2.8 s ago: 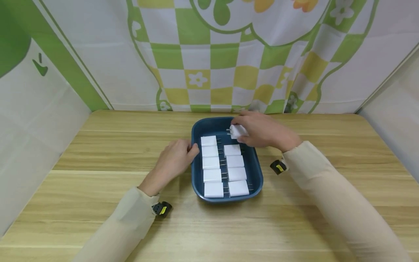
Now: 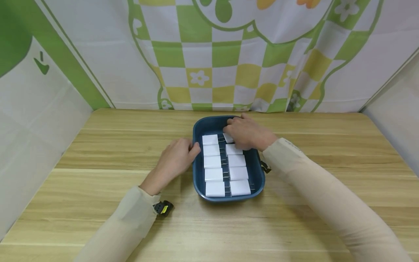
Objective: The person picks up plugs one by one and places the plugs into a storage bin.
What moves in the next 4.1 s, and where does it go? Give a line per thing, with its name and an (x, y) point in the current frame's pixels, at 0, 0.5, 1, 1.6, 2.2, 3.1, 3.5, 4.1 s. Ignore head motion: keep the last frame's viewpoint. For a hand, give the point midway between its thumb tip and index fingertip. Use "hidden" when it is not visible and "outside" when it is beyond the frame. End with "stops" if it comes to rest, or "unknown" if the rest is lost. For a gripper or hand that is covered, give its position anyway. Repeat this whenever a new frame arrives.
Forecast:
right hand: (224, 137) (226, 137) (227, 138) (228, 137) (242, 139) (250, 159) (252, 155) unknown

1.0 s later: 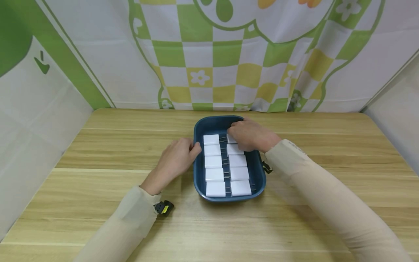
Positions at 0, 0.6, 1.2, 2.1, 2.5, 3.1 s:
right hand: (228, 138) (229, 137) (243, 139) (251, 159) (252, 155) unknown

